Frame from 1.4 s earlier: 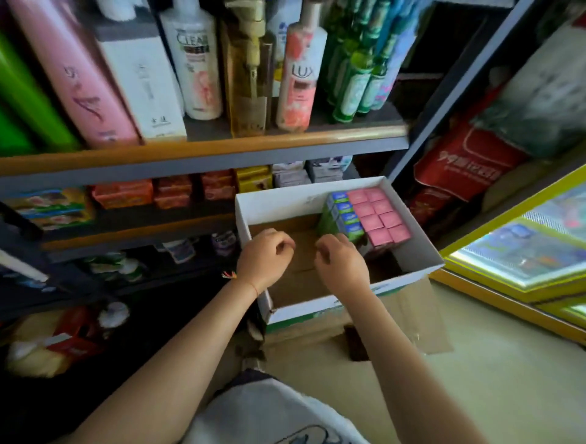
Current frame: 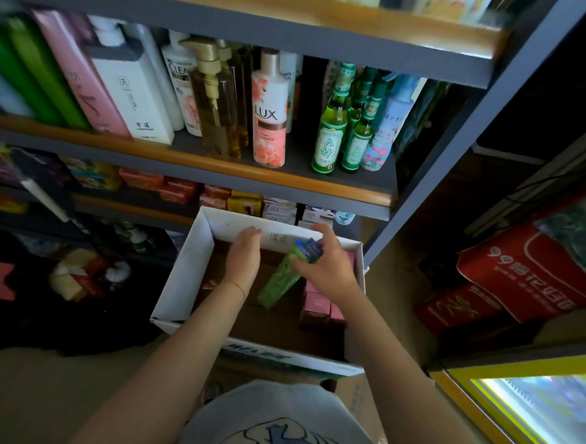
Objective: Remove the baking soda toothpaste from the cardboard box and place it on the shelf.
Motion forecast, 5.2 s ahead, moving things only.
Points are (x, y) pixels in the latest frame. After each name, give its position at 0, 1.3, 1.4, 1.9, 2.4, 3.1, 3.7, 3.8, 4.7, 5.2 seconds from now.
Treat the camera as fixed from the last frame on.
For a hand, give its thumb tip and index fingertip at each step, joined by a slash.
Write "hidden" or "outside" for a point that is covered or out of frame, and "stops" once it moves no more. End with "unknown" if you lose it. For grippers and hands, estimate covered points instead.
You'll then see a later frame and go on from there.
pair of green Crest toothpaste boxes: (287, 273) outside outside outside outside outside outside outside outside outside
left hand: (258, 229)/(252, 225) outside outside outside outside outside outside outside outside outside
right hand: (291, 257)/(308, 226) outside outside outside outside outside outside outside outside outside

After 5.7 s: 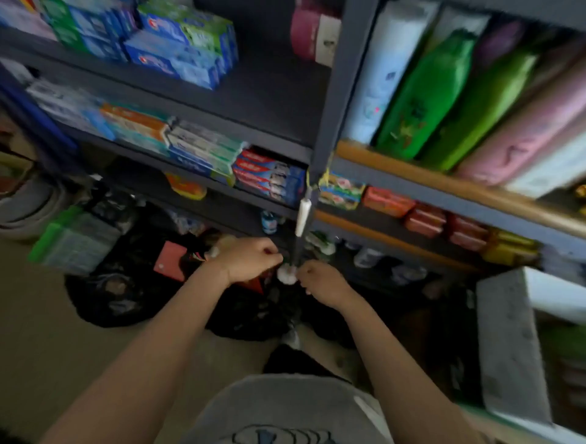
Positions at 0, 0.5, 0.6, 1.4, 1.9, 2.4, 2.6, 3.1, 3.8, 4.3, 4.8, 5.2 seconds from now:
pair of green Crest toothpaste boxes: (566, 348) (566, 348) (566, 348) outside outside outside outside (340, 432) (191, 197) (173, 57) (170, 33) (166, 32)
left hand: (283, 254)/(279, 258) (382, 340)/(384, 346) (424, 343)/(425, 348) (549, 366)/(523, 346) outside outside outside outside/(366, 409) (204, 175)/(194, 165) (173, 80)/(189, 34) (176, 55)/(190, 22) (184, 57)/(184, 18)
right hand: (295, 269)/(301, 285) (417, 341)/(408, 338) (448, 349)/(438, 338) outside outside outside outside (307, 369)/(302, 351) (190, 114)/(195, 117) (204, 97)/(227, 60) (200, 69)/(226, 41) (206, 75)/(220, 54)

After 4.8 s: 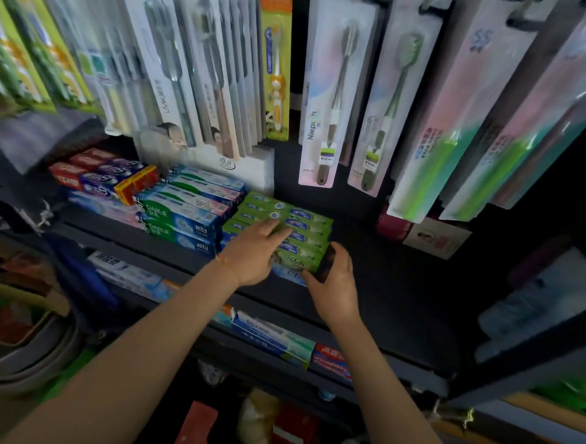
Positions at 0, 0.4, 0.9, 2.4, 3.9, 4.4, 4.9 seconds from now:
pair of green Crest toothpaste boxes: (277, 241) (276, 242) (267, 235) stops
left hand: (274, 253)/(291, 222) (281, 254)/(284, 219) (299, 380)/(304, 373) outside outside unknown
right hand: (303, 273)/(329, 242) (309, 279)/(323, 254) (329, 370)/(324, 378) outside outside unknown

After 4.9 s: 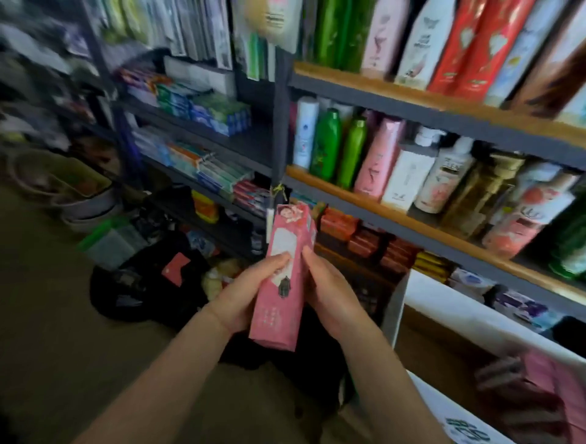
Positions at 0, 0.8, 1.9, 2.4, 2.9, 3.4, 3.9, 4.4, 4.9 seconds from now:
pair of pink baking soda toothpaste boxes: (284, 276) (176, 165) (259, 131) stops
pair of pink baking soda toothpaste boxes: (517, 373) (517, 373) (517, 373) (517, 373) (517, 373) (517, 373) (517, 373) (497, 361) (478, 323)
left hand: (292, 255)/(297, 258) (192, 179)/(196, 158) (246, 141)/(254, 122) (240, 131)/(249, 117) (293, 227)/(295, 233) (405, 316)/(412, 312) (450, 313)/(460, 295) (453, 323)/(460, 298) (446, 281)/(449, 289)
right hand: (299, 248)/(282, 254) (185, 186)/(199, 158) (254, 147)/(260, 122) (240, 147)/(245, 135) (304, 239)/(302, 239) (436, 330)/(439, 326) (517, 364)/(536, 346) (494, 362)/(507, 328) (553, 316)/(540, 309)

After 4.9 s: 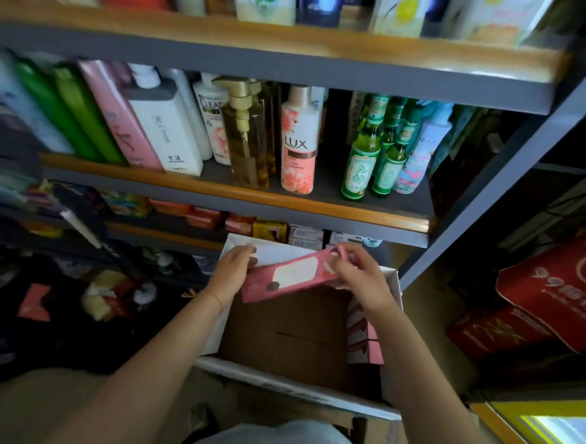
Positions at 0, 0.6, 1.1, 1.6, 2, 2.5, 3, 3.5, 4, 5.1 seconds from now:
pair of pink baking soda toothpaste boxes: (293, 274) (44, 240) outside outside outside outside stops
pair of pink baking soda toothpaste boxes: (363, 342) (363, 342) (363, 342) (363, 342) (363, 342) (363, 342) (363, 342) (363, 342) (363, 337) (317, 322)
left hand: (248, 244)/(258, 249) outside/(40, 231) outside outside outside outside outside/(8, 304) (168, 326)/(176, 327) (288, 340)/(283, 356) (265, 324)/(266, 347)
right hand: (328, 254)/(331, 246) (40, 255)/(73, 246) outside outside outside outside (30, 302)/(33, 302) (216, 324)/(221, 309) (366, 337)/(383, 315) (347, 301)/(365, 290)

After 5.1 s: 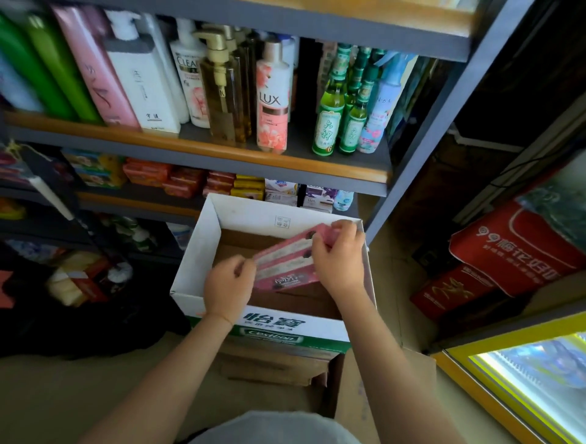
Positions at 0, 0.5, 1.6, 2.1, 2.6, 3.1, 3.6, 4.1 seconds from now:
pair of pink baking soda toothpaste boxes: (293, 261) (76, 219) outside outside outside outside outside outside
left hand: (247, 259)/(249, 279) (58, 233)/(97, 221) outside outside outside outside outside outside
right hand: (318, 232)/(333, 224) (139, 199)/(148, 203) outside outside outside outside outside outside

